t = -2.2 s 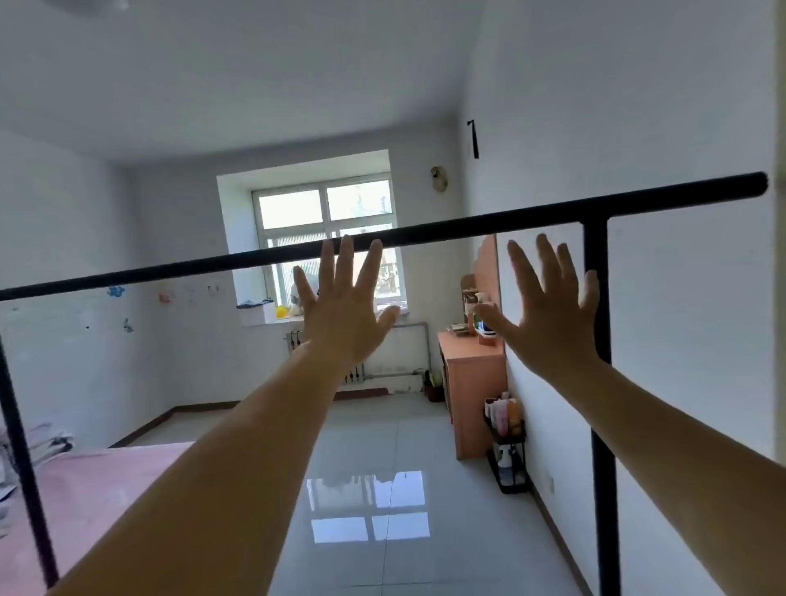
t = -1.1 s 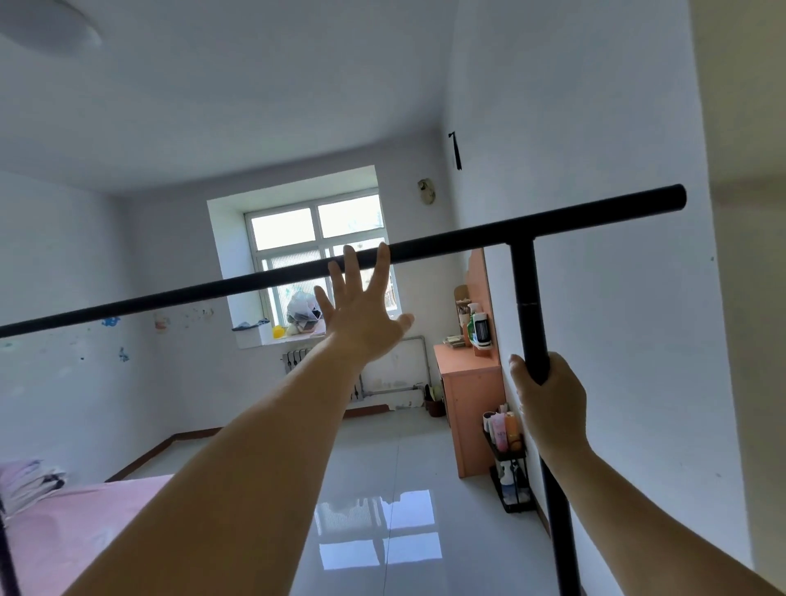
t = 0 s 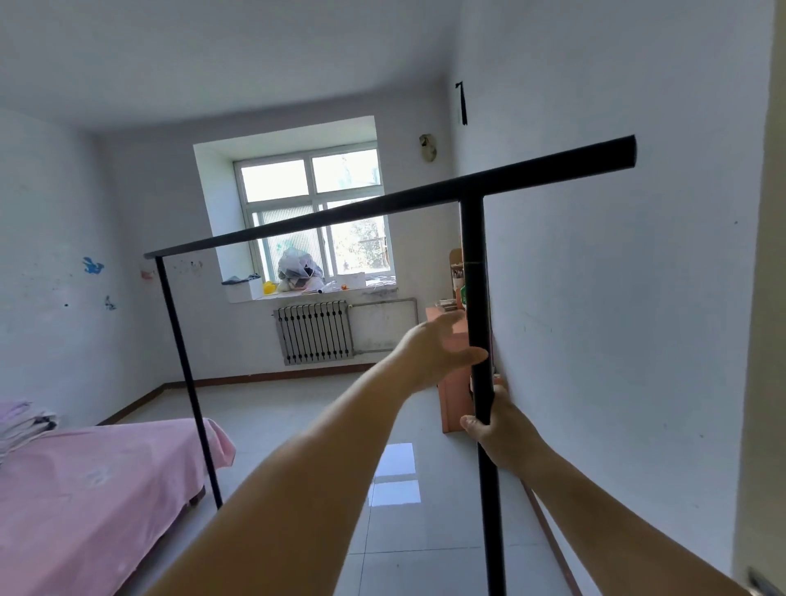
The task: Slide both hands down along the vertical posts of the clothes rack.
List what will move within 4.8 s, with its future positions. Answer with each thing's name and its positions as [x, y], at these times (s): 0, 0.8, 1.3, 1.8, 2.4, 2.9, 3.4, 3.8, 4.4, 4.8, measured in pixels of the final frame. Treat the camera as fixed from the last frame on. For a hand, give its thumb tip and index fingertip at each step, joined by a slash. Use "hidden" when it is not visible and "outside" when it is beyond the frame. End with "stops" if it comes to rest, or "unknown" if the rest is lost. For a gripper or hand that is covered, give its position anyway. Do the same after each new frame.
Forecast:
black metal clothes rack: [476, 289] [463, 317] [437, 317] [408, 311] [377, 299] [367, 291] [364, 287] [363, 280] [359, 277] [354, 274]
left hand: [486, 350]/[462, 307] [482, 382]/[468, 362] [460, 376]/[439, 362] [427, 364]/[412, 353] [392, 347]/[383, 338] [380, 335]/[373, 328] [376, 320]/[370, 313] [374, 314]/[368, 309] [370, 305]/[366, 301] [368, 303]/[365, 299]
right hand: [461, 414]/[475, 393] [456, 475]/[466, 456] [441, 470]/[449, 450] [421, 458]/[423, 436] [384, 426]/[388, 408] [374, 405]/[378, 389] [373, 381]/[375, 371] [373, 368]/[373, 362] [380, 333]/[373, 330] [338, 236]/[354, 226]

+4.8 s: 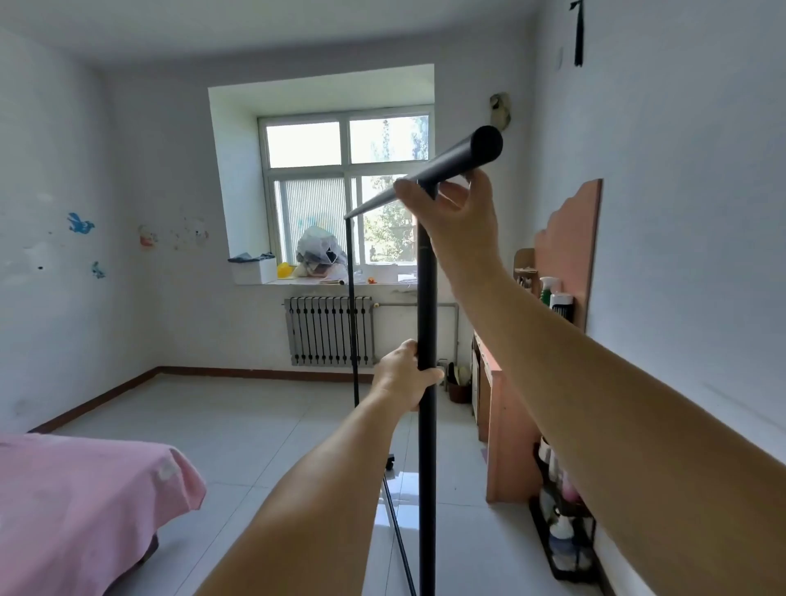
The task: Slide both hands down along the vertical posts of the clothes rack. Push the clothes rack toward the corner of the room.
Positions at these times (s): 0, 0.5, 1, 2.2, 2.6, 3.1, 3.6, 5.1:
black metal clothes rack: [427, 307] [425, 296] [453, 284] [450, 264] [451, 263] [440, 262] [454, 258] [498, 253]
left hand: [441, 368]/[431, 354] [438, 357]/[428, 344] [462, 339]/[451, 329] [453, 305]/[448, 299] [459, 302]/[453, 295] [460, 272]/[438, 264] [473, 222]/[452, 193] [518, 207]/[501, 203]
right hand: [395, 188]/[440, 166] [423, 164]/[431, 186] [456, 175]/[466, 188] [451, 190]/[456, 203] [465, 269]/[456, 269] [436, 334]/[438, 336] [439, 325]/[446, 335] [482, 324]/[493, 324]

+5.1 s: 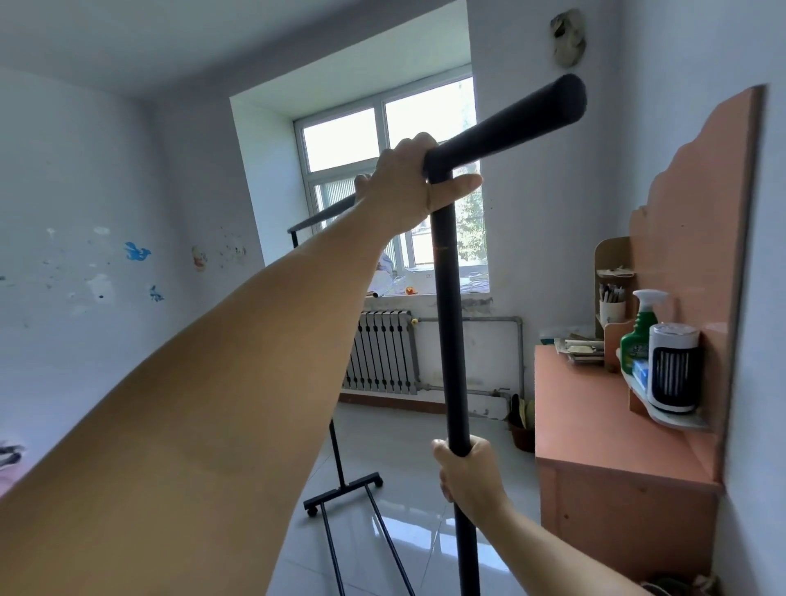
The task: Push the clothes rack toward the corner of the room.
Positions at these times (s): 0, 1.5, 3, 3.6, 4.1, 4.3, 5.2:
black metal clothes rack: [448, 295] [448, 292] [356, 275] [340, 272] [327, 269] [322, 267] [304, 265]
left hand: [480, 175]/[439, 172] [464, 306]/[454, 285] [365, 282]/[359, 274] [349, 277]/[344, 271] [333, 273]/[329, 267] [329, 272]/[324, 267] [312, 268]/[307, 266]
right hand: [435, 450]/[449, 462] [451, 461]/[458, 445] [364, 380]/[370, 374] [350, 363]/[353, 357] [334, 350]/[338, 344] [329, 346]/[333, 341] [315, 331]/[316, 328]

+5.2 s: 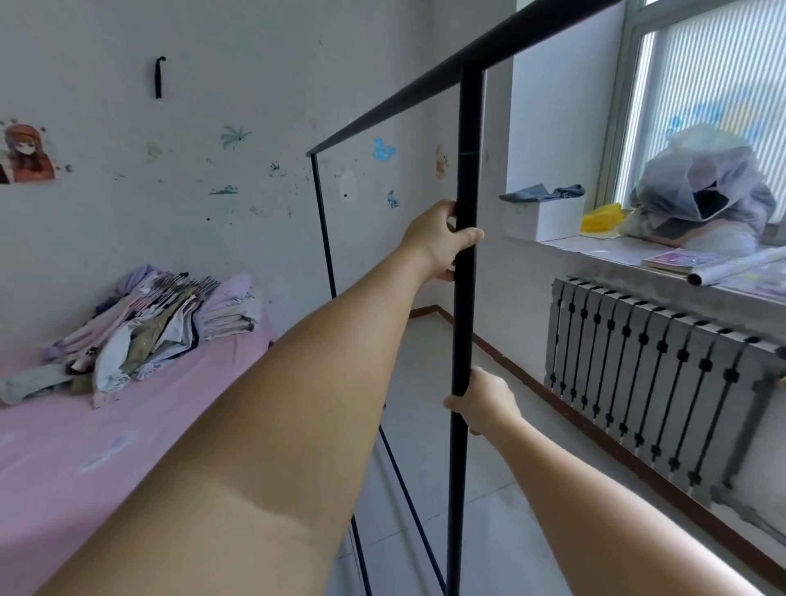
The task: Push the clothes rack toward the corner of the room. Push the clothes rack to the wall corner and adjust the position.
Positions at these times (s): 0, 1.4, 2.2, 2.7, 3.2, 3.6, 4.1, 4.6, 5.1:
black metal clothes rack: [467, 211] [429, 201] [394, 200] [378, 195] [380, 194] [375, 197] [363, 194] [358, 190] [374, 188]
left hand: [479, 227]/[470, 216] [439, 205]/[435, 199] [399, 208]/[398, 204] [384, 201]/[383, 197] [385, 200]/[384, 195] [378, 202]/[379, 197] [366, 200]/[367, 196] [361, 195]/[362, 192] [377, 190]/[375, 189]
right hand: [449, 397]/[458, 383] [431, 316]/[436, 309] [398, 317]/[404, 311] [385, 291]/[388, 287] [382, 286]/[387, 283] [377, 295]/[383, 291] [366, 287]/[371, 283] [361, 268]/[365, 266] [377, 257]/[380, 255]

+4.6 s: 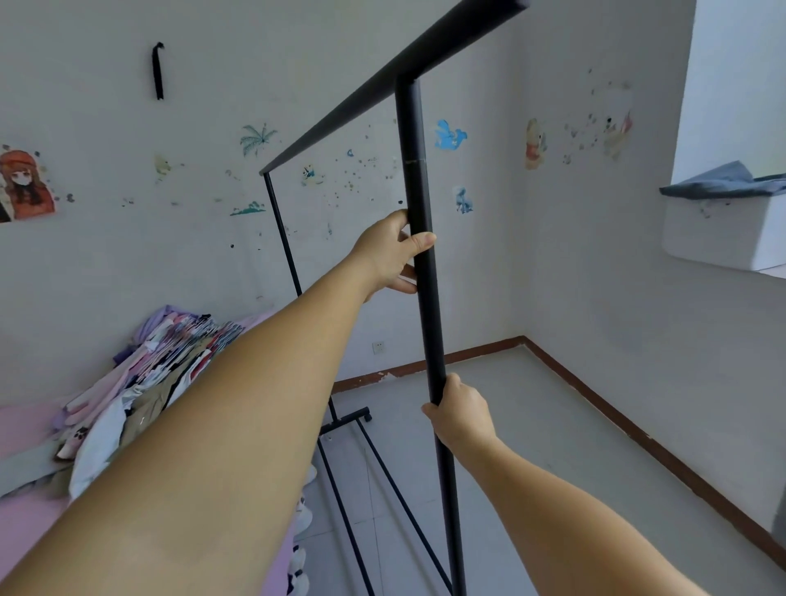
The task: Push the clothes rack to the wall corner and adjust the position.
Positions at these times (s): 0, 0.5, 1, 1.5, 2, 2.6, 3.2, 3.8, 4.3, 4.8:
black metal clothes rack: [420, 219] [454, 203] [514, 187] [537, 182] [541, 178] [539, 178] [539, 183] [531, 178] [522, 180] [514, 179]
left hand: [428, 234]/[429, 224] [463, 211]/[458, 207] [506, 195]/[504, 195] [540, 221]/[537, 211] [544, 216]/[536, 205] [543, 224]/[536, 212] [540, 223]/[533, 214] [539, 215]/[532, 206] [528, 213]/[524, 203] [515, 211]/[513, 200]
right hand: [431, 399]/[439, 388] [462, 346]/[466, 339] [516, 308]/[518, 301] [535, 278]/[537, 273] [541, 254]/[543, 250] [540, 240]/[541, 236] [538, 230]/[538, 227] [533, 220]/[532, 219] [525, 217]/[524, 214] [516, 213]/[515, 210]

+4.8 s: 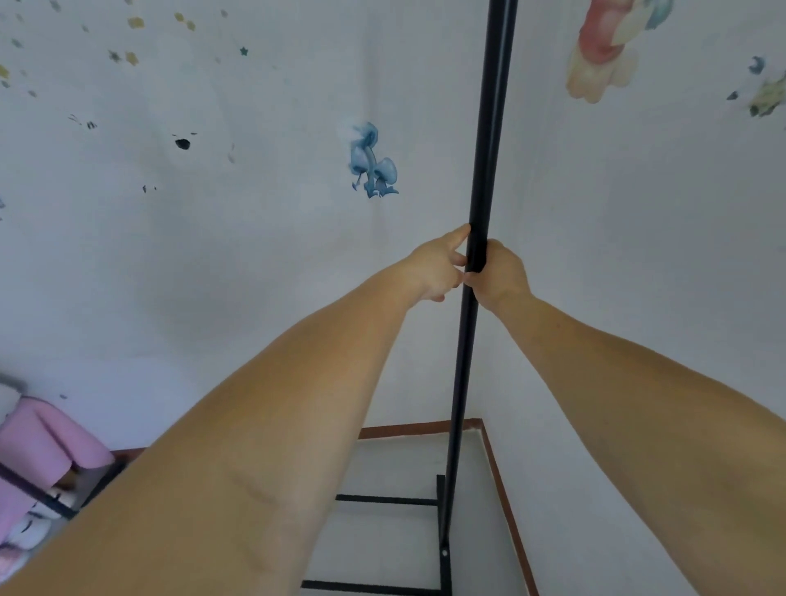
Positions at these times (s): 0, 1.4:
black metal clothes rack: [486, 141] [447, 127]
left hand: [455, 282]/[465, 227] [428, 228]/[437, 195]
right hand: [469, 271]/[473, 254] [438, 217]/[443, 204]

